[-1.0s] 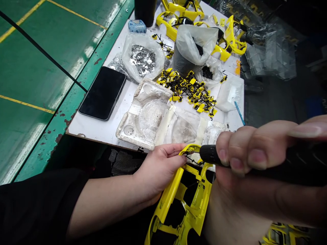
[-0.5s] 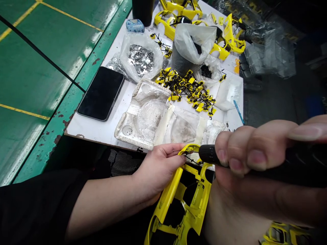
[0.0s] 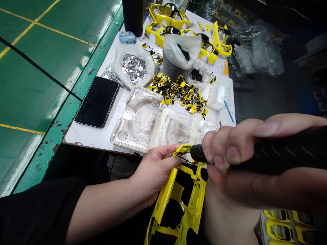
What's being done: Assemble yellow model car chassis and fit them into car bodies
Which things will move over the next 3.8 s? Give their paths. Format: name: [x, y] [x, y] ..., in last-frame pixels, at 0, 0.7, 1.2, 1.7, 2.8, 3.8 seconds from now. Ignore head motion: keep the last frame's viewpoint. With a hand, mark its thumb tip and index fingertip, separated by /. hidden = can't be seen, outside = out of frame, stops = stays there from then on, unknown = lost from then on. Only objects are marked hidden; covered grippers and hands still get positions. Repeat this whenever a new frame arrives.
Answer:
yellow model car body: [179, 197] [183, 199] [192, 204] [197, 215] [194, 213] [193, 215]
left hand: [193, 158]/[193, 151] [190, 159]/[187, 151] [198, 167]/[194, 154] [208, 186]/[209, 165] [209, 189]/[212, 168] [206, 194]/[214, 168]

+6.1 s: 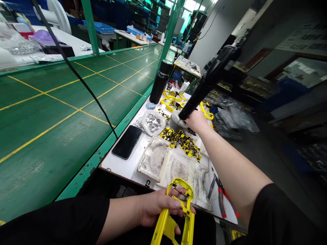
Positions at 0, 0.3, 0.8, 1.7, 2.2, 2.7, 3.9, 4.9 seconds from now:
yellow model car body: [175, 217] [175, 216] [175, 216] [175, 217] [175, 215] [174, 218] [175, 225] [175, 226]
black electric screwdriver: [209, 80] [209, 80] [209, 80] [229, 65] [228, 59] [196, 94] [256, 197] [249, 197]
right hand: [181, 118]/[184, 116] [180, 118]/[183, 117] [185, 117]/[188, 116] [181, 139]/[179, 130] [181, 126]/[184, 119] [202, 84]/[198, 82] [312, 214]/[231, 176] [274, 200]/[236, 192]

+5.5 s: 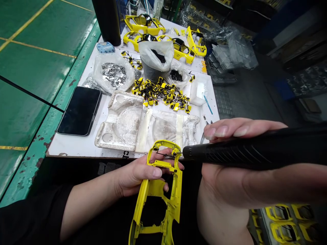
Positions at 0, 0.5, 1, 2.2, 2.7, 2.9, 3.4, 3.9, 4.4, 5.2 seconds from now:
yellow model car body: [158, 193] [158, 183] [169, 190] [186, 202] [214, 210] [213, 211] [223, 216] [227, 220] [230, 225] [214, 214]
red-handled pliers: [215, 143] [215, 143] [235, 135] [226, 160] [217, 185] [213, 184] [216, 187] [214, 188] [215, 188] [212, 180]
left hand: [162, 175]/[174, 153] [155, 164]/[168, 149] [166, 174]/[178, 155] [197, 182]/[198, 169] [229, 204]/[215, 179] [229, 208]/[215, 181] [239, 220]/[224, 185] [243, 228]/[229, 191] [246, 233]/[233, 193] [229, 207]/[217, 181]

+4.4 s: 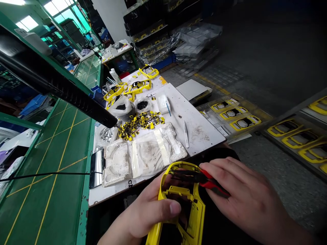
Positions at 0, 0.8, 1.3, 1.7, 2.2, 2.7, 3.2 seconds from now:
yellow model car body: [178, 208] [176, 204] [176, 203] [188, 207] [191, 210] [194, 212] [194, 210]
red-handled pliers: [205, 180] [201, 173] [201, 171] [200, 168] [204, 172] [207, 173] [208, 172]
left hand: [184, 209]/[194, 179] [178, 193]/[187, 173] [179, 188]/[186, 173] [181, 186]/[188, 177] [189, 197]/[196, 178] [193, 199]/[199, 180] [196, 199]/[201, 179]
right hand: [205, 177]/[200, 168] [204, 169]/[197, 164] [205, 169]/[197, 161] [203, 165]/[197, 160] [207, 168]/[200, 159] [209, 166]/[208, 169] [210, 164]/[209, 168]

